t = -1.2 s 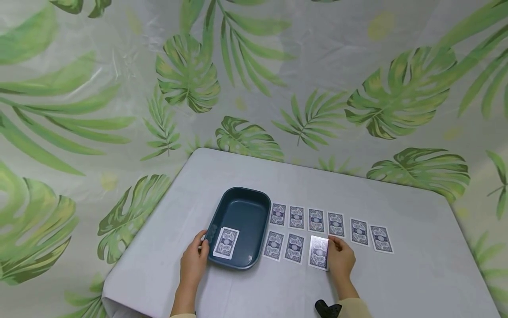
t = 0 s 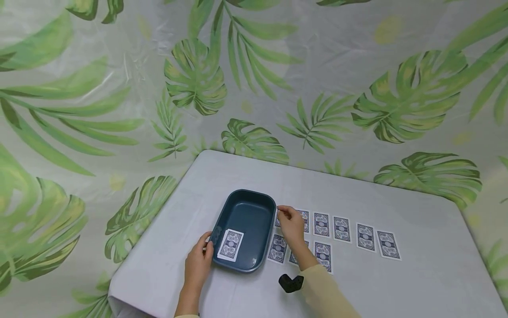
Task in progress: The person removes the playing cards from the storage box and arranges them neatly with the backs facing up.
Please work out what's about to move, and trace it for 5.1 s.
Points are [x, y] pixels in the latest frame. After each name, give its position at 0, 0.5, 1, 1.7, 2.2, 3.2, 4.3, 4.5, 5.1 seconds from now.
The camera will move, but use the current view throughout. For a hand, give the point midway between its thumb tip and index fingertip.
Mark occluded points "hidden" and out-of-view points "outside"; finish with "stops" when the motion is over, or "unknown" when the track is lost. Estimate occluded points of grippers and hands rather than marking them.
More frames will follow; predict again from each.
blue-backed playing card: [230, 245] [230, 245] [230, 245] [229, 245] [230, 245] [232, 236] [253, 221] [263, 221] [289, 226]
right hand: [282, 209] [248, 211] [239, 226] [239, 235] [241, 240] [245, 224] [265, 207] [275, 206] [302, 212]

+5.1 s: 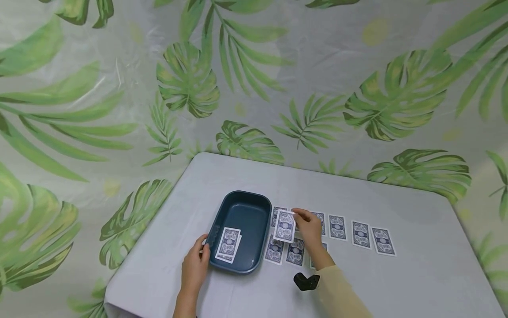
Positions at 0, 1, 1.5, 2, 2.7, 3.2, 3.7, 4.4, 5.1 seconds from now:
blue-backed playing card: [285, 226] [344, 257] [341, 259] stops
right hand: [297, 211] [356, 242] [352, 245] [357, 245] [293, 215] [245, 218] [240, 225] [239, 237] [240, 235]

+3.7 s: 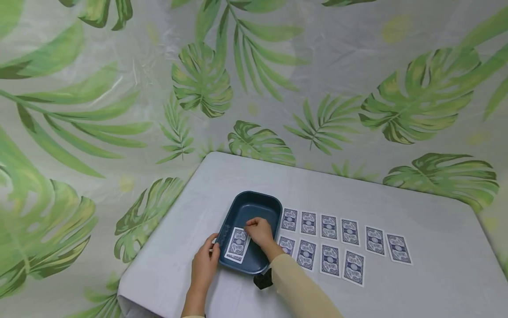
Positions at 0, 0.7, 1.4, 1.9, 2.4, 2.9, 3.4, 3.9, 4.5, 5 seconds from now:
blue-backed playing card: [237, 242] [237, 243] [238, 243] [240, 231] [263, 225] [294, 227] [331, 243] [369, 260] [382, 275] [377, 273]
right hand: [249, 226] [248, 237] [249, 236] [253, 218] [271, 208] [305, 211] [345, 228] [382, 246] [396, 261] [395, 261]

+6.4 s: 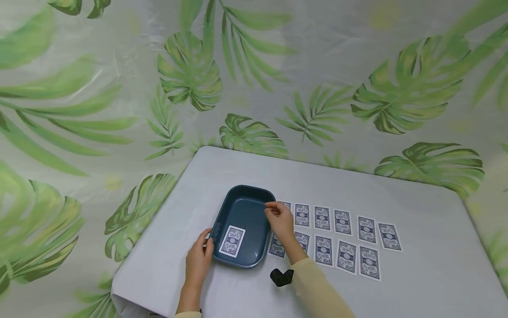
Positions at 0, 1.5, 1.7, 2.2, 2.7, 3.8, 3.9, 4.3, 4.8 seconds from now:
blue-backed playing card: [232, 241] [230, 242] [230, 245] [232, 241] [255, 222] [323, 226] [328, 228] [360, 238] [401, 264]
right hand: [269, 206] [238, 238] [239, 239] [240, 227] [262, 205] [332, 209] [337, 210] [367, 220] [410, 246]

